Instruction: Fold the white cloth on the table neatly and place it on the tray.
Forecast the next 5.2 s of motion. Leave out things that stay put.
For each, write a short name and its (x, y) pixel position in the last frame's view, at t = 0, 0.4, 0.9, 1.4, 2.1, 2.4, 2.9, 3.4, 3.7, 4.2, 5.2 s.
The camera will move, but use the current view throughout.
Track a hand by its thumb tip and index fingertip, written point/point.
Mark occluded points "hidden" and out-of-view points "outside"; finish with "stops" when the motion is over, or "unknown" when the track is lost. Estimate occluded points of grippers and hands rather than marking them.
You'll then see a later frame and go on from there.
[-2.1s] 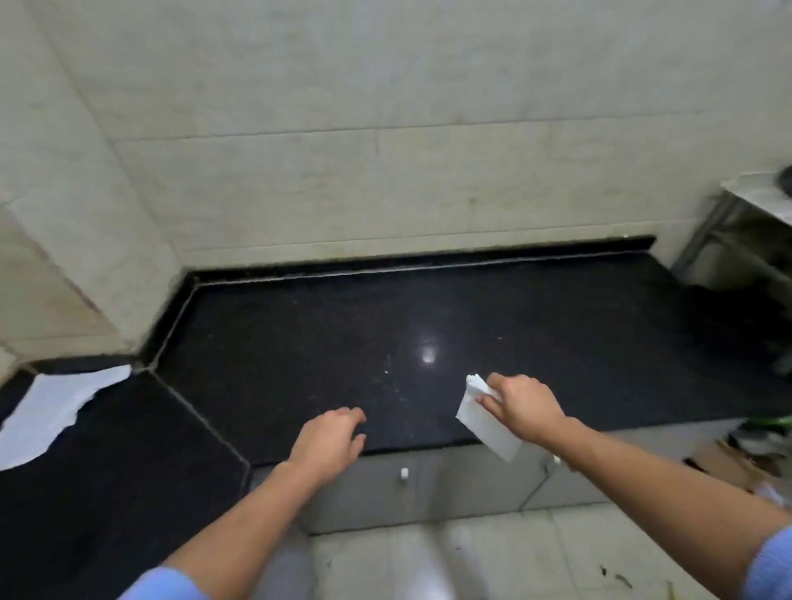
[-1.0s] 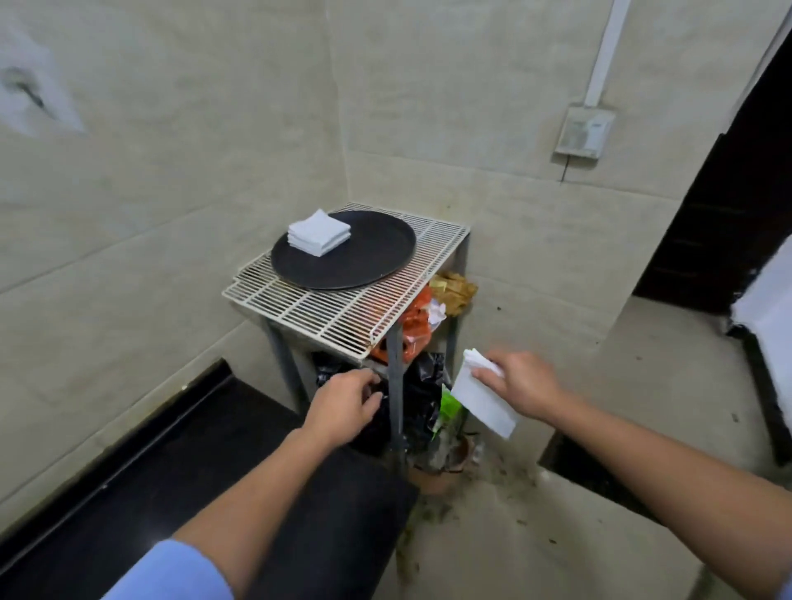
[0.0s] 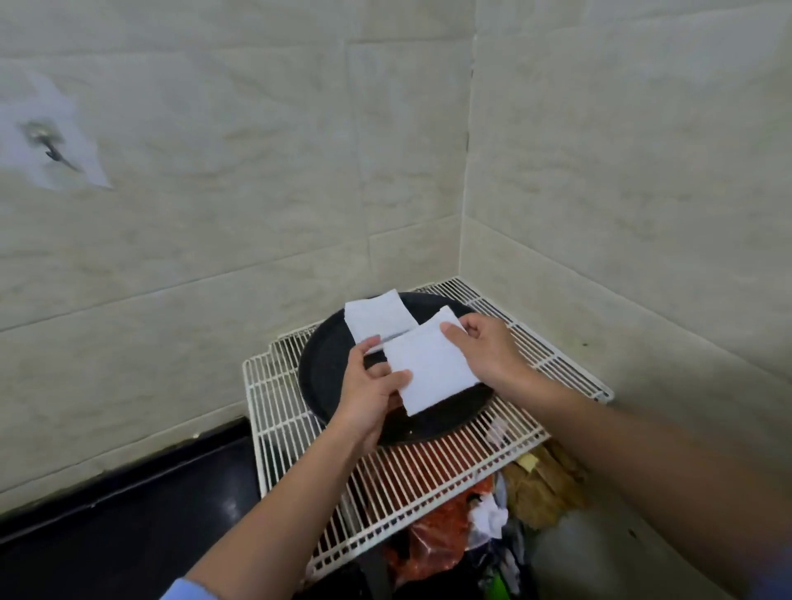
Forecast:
white cloth: (429, 361) (381, 299) (377, 308) (389, 303) hidden hidden hidden hidden hidden hidden hidden
left hand: (410, 374)/(385, 343) (362, 312)/(360, 294) (359, 326)/(354, 309) (279, 392)/(272, 381) unknown
right hand: (444, 324)/(448, 341) (398, 280)/(397, 278) (390, 297)/(389, 289) (334, 332)/(330, 324) outside unknown

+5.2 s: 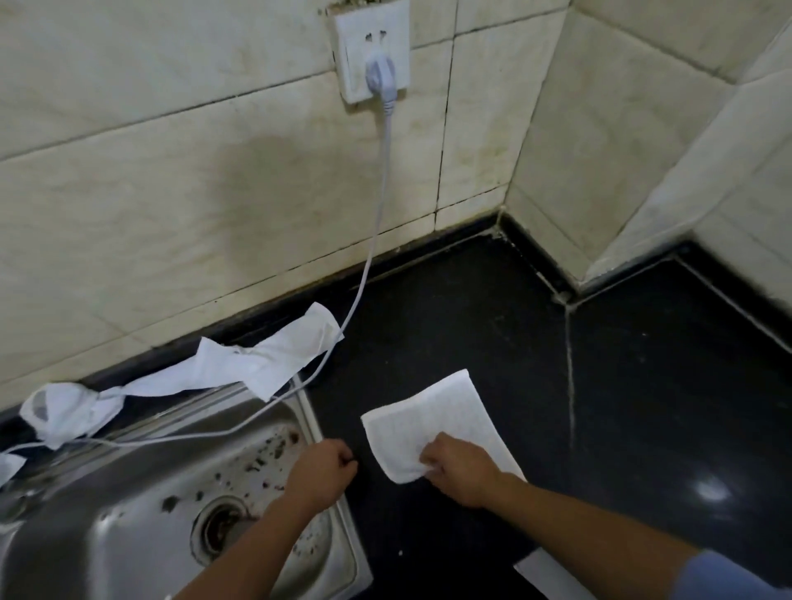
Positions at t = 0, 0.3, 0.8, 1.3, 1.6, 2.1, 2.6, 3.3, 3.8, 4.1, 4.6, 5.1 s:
white cloth: (436, 427) (437, 438) (447, 401) (448, 397) (449, 416) (447, 414) (460, 451) (459, 433) (455, 433) (453, 434) (476, 424) (450, 433)
left hand: (354, 463)/(352, 467) (393, 461)/(383, 485) (402, 420)/(393, 441) (421, 429)/(412, 436) (397, 471)/(391, 467) (425, 481)/(425, 470) (404, 491)/(410, 477) (400, 416)/(397, 406) (404, 498)/(401, 489) (395, 483)/(399, 465) (379, 471)/(384, 459) (368, 471)/(371, 458)
right hand: (425, 467)/(419, 452) (479, 405)/(486, 386) (493, 381)/(498, 367) (503, 418)/(505, 403) (518, 455)/(513, 432) (518, 467)/(529, 469) (529, 458)/(524, 456) (498, 396)/(499, 383) (529, 454)/(535, 459) (505, 415)/(515, 409) (515, 406)/(523, 410) (429, 437)/(437, 425)

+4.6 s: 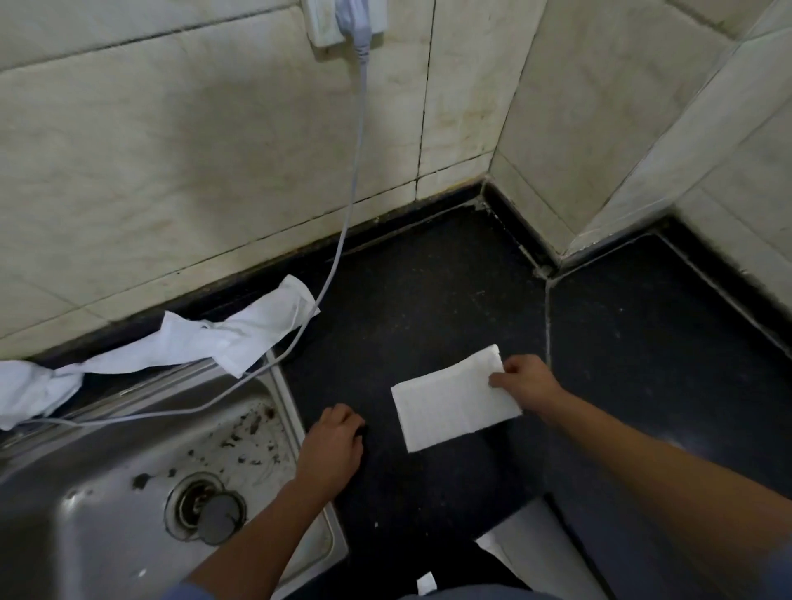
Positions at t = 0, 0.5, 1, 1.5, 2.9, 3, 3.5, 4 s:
white cloth: (454, 398) (427, 407) (419, 408) (425, 410) outside outside outside hidden
left hand: (356, 446)/(361, 434) (344, 446)/(348, 434) (410, 427)/(409, 402) (389, 448)/(391, 416) (541, 552)/(548, 537) outside outside unknown
right hand: (493, 380)/(501, 385) (407, 412)/(415, 399) (445, 436)/(432, 399) (424, 386)/(419, 363) outside outside unknown

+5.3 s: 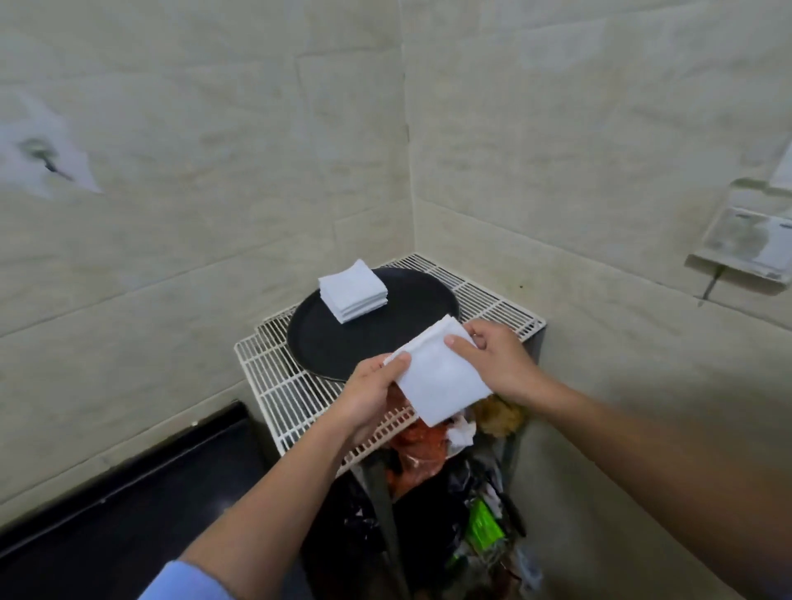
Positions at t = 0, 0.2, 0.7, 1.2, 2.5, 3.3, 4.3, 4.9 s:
white cloth: (437, 370) (409, 329) (355, 273) (350, 286) hidden hidden hidden hidden
left hand: (408, 357)/(421, 364) (386, 331)/(376, 313) (337, 284)/(330, 266) (338, 296)/(327, 281) unknown
right hand: (447, 337)/(458, 352) (421, 299)/(428, 313) (363, 250)/(373, 261) (356, 266)/(365, 264) outside unknown

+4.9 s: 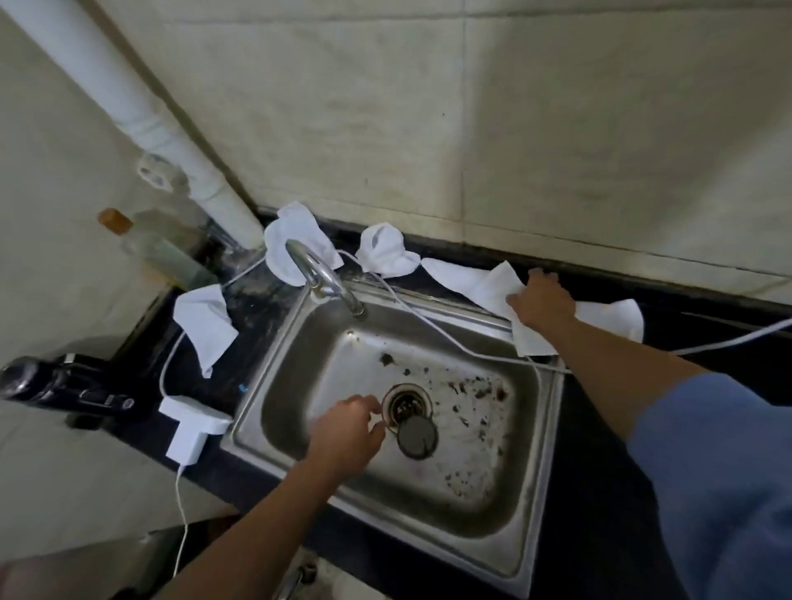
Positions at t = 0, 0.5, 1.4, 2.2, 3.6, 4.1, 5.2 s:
white cloth: (485, 285) (532, 292) (689, 574) (730, 579) (710, 570) outside (721, 560)
left hand: (387, 416)/(385, 400) (411, 403)/(409, 400) (607, 536)/(620, 520) (657, 466)/(665, 455) outside outside (624, 567)/(634, 566)
right hand: (511, 297)/(534, 279) (557, 269)/(556, 259) outside outside outside outside outside

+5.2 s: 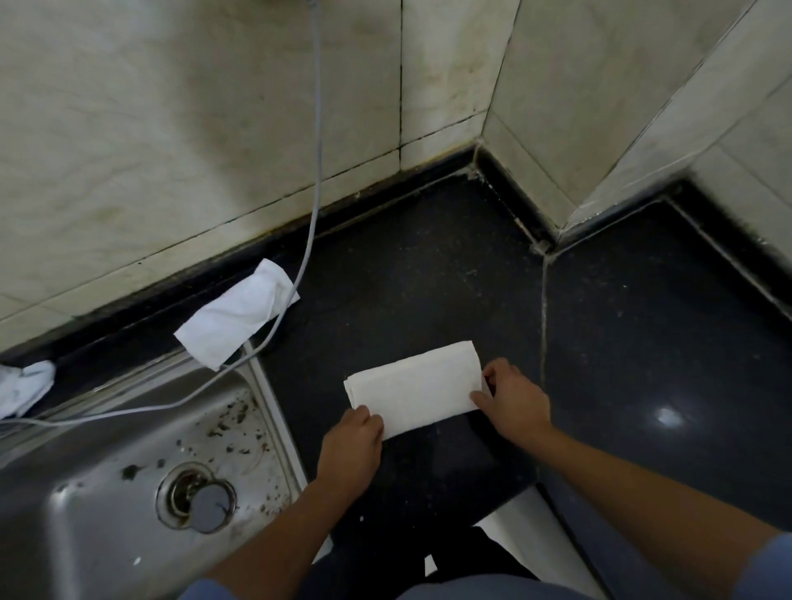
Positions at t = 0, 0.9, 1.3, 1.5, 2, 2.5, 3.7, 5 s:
white cloth: (415, 388) (428, 399) (388, 409) (390, 407) (394, 404) (396, 405) outside hidden
left hand: (375, 451)/(372, 448) (350, 446)/(354, 428) (311, 471)/(316, 457) (309, 470)/(312, 456) (374, 428)/(373, 386) (333, 485)/(324, 452) (526, 579)/(537, 548) unknown
right hand: (475, 390)/(486, 375) (481, 386)/(483, 384) (381, 404)/(382, 406) (365, 419)/(371, 417) (423, 437)/(423, 405) (392, 381)/(390, 362) outside unknown

